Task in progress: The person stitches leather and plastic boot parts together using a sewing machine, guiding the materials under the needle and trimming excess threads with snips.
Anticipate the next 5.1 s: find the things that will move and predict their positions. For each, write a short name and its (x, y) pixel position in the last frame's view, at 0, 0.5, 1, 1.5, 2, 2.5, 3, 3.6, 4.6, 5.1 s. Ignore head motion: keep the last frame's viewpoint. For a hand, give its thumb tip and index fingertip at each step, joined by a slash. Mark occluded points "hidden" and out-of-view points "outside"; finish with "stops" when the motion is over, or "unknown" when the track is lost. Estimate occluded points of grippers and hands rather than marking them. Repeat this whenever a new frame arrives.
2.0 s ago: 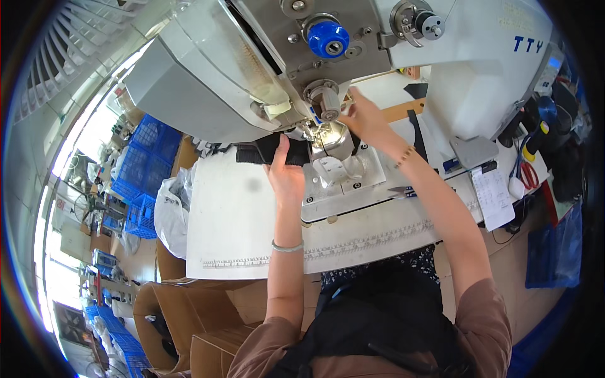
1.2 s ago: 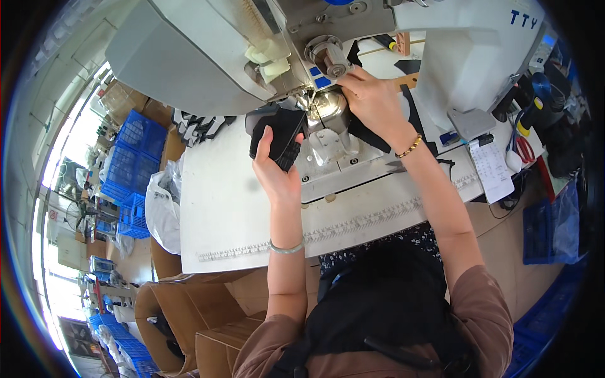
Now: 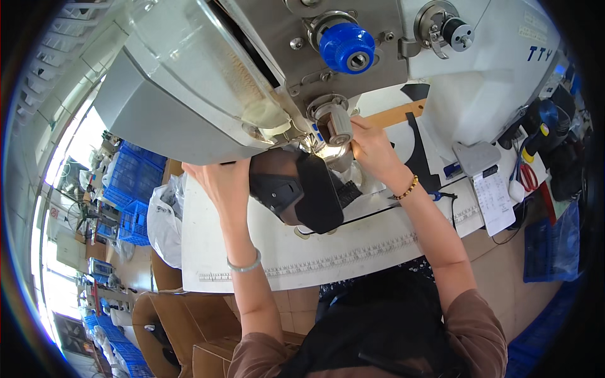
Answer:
brown and black boot upper: (288, 187) (286, 189) (286, 187) (289, 174) (280, 180) (276, 185) (280, 189) (274, 188) (283, 179) (276, 179)
left hand: (246, 145)/(219, 130) (250, 159)/(211, 142) (252, 152)/(217, 132) (315, 213)/(296, 185) (300, 201)/(300, 178) (313, 220)/(318, 187) (327, 217)/(321, 185) (312, 224)/(326, 184) (295, 196)/(294, 172) (288, 219)/(304, 177)
right hand: (343, 137)/(332, 127) (345, 139)/(336, 129) (347, 132)/(337, 125) (354, 137)/(342, 129) (320, 177)/(322, 185) (326, 183)/(325, 187) (332, 180)/(335, 193) (364, 150)/(336, 132) (363, 163)/(344, 144) (322, 193)/(323, 205)

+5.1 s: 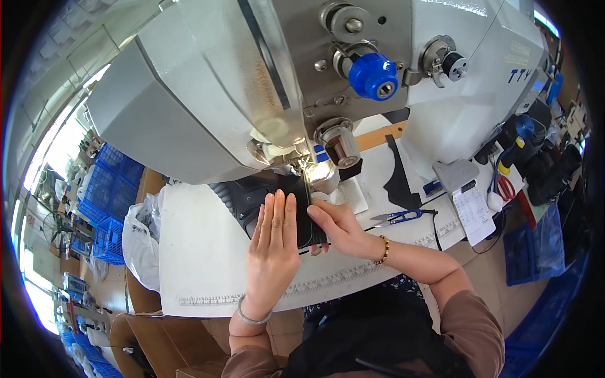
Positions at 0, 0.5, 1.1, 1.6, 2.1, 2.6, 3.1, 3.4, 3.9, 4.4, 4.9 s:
brown and black boot upper: (263, 200) (269, 203) (269, 207) (265, 205) (261, 204) (266, 198) (262, 192) (257, 195) (259, 192) (254, 189) (250, 189)
left hand: (274, 241)/(292, 198) (301, 244)/(296, 218) (313, 244)/(312, 237) (298, 238)/(305, 232) (306, 243)/(311, 235) (296, 228)/(306, 219) (293, 218)/(301, 207) (308, 212)/(304, 201) (301, 210)/(300, 206) (301, 203)/(299, 193) (298, 191)/(295, 187)
right hand: (309, 213)/(309, 226) (331, 200)/(318, 217) (330, 204)/(330, 227) (316, 206)/(312, 215) (317, 212)/(319, 220) (312, 197)/(309, 202) (336, 206)/(334, 189) (323, 208)/(319, 195) (322, 210)/(321, 196) (325, 198)/(324, 183) (322, 179)/(327, 173)

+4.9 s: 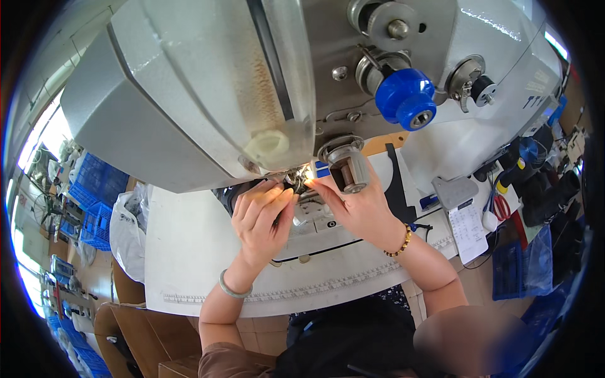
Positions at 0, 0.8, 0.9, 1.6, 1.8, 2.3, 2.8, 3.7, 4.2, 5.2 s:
brown and black boot upper: (241, 195) (222, 209) (222, 210) (227, 215) (227, 228) (226, 237) (240, 252) (237, 245) (238, 244) (279, 276)
left hand: (292, 199)/(289, 196) (279, 213)/(286, 195) (279, 213)/(285, 195) (275, 213)/(258, 166) (286, 211)/(262, 177) (290, 217)/(262, 188) (294, 211)/(276, 195) (294, 204)/(278, 184) (289, 193)/(276, 186) (289, 203)/(287, 203)
right hand: (319, 189)/(325, 185) (319, 181)/(327, 181) (318, 180)/(326, 181) (286, 231)/(288, 225) (276, 234)/(289, 237) (286, 235)/(288, 236) (304, 223)/(296, 229) (289, 247)/(292, 219) (289, 243)/(292, 222) (327, 218)/(319, 218)

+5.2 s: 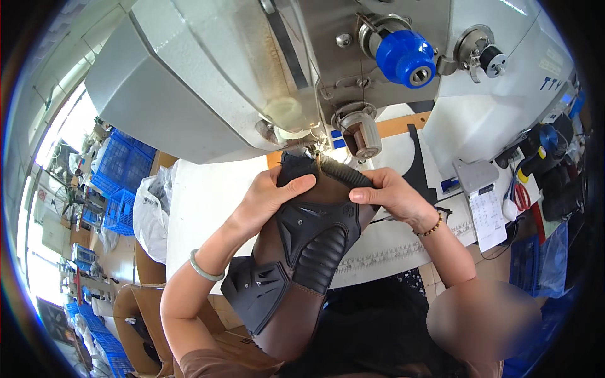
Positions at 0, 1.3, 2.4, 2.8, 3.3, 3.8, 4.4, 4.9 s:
brown and black boot upper: (298, 250) (299, 249) (295, 249) (295, 248) (291, 246) (299, 251) (317, 249) (318, 248)
left hand: (309, 177)/(308, 179) (303, 174)/(310, 176) (299, 169)/(310, 177) (300, 165)/(309, 176) (304, 175)/(303, 176) (308, 185)/(302, 175) (308, 177)/(312, 181) (312, 179)/(313, 177)
right hand: (346, 193)/(339, 194) (355, 195)/(342, 188) (333, 176)/(345, 194) (322, 172)/(345, 179) (353, 177)/(343, 185) (355, 195)/(343, 191) (364, 182)/(346, 167) (364, 187)/(349, 168)

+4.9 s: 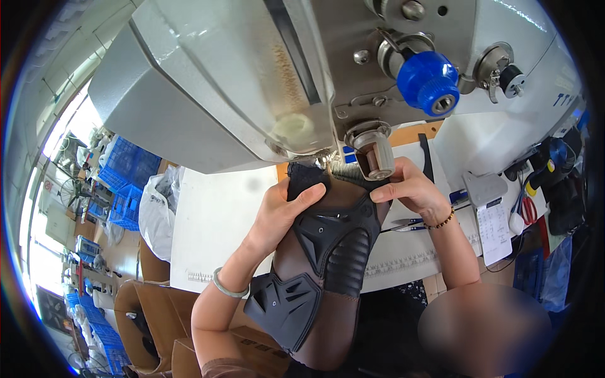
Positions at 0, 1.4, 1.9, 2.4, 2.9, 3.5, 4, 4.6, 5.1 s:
brown and black boot upper: (323, 257) (305, 251) (280, 245) (265, 231) (266, 229) (256, 210) (256, 214) (253, 201) (251, 193)
left hand: (320, 187)/(321, 184) (314, 181)/(310, 179) (305, 174)/(307, 164) (295, 166)/(287, 147) (205, 180)/(217, 178) (144, 316)/(144, 296) (316, 228)/(319, 197) (288, 211)/(316, 187) (282, 200)/(310, 177)
right hand: (373, 197)/(358, 177) (357, 182)/(367, 172) (354, 187)/(364, 179) (345, 194)/(352, 176) (340, 213)/(333, 207) (319, 215)/(315, 202) (344, 201)/(333, 193) (331, 213)/(323, 190) (327, 211)/(321, 185)

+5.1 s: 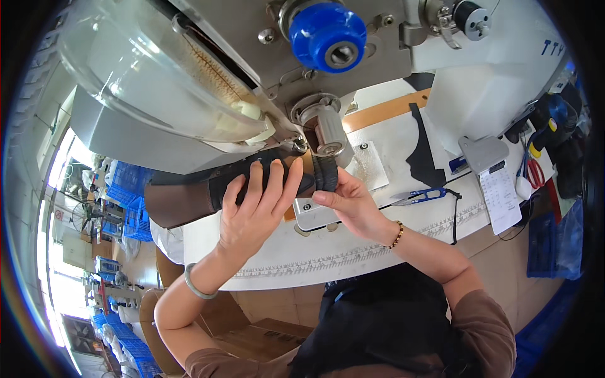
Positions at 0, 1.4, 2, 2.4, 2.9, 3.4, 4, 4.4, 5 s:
brown and black boot upper: (238, 187) (255, 207) (248, 200) (249, 198) (248, 200) (242, 196) (246, 202) (243, 197) (278, 218)
left hand: (271, 190)/(293, 164) (317, 198)/(303, 167) (311, 200)/(298, 166) (303, 206)/(297, 178) (305, 208)/(299, 181) (300, 202)/(297, 175) (304, 199)/(294, 173) (303, 195)/(291, 167) (289, 190)/(281, 161)
right hand: (315, 196)/(307, 170) (332, 183)/(321, 168) (333, 186)/(319, 176) (333, 190)/(319, 178) (326, 197)/(317, 182) (324, 193)/(316, 178) (319, 205)/(326, 196) (317, 199)/(320, 187) (358, 197)/(341, 233)

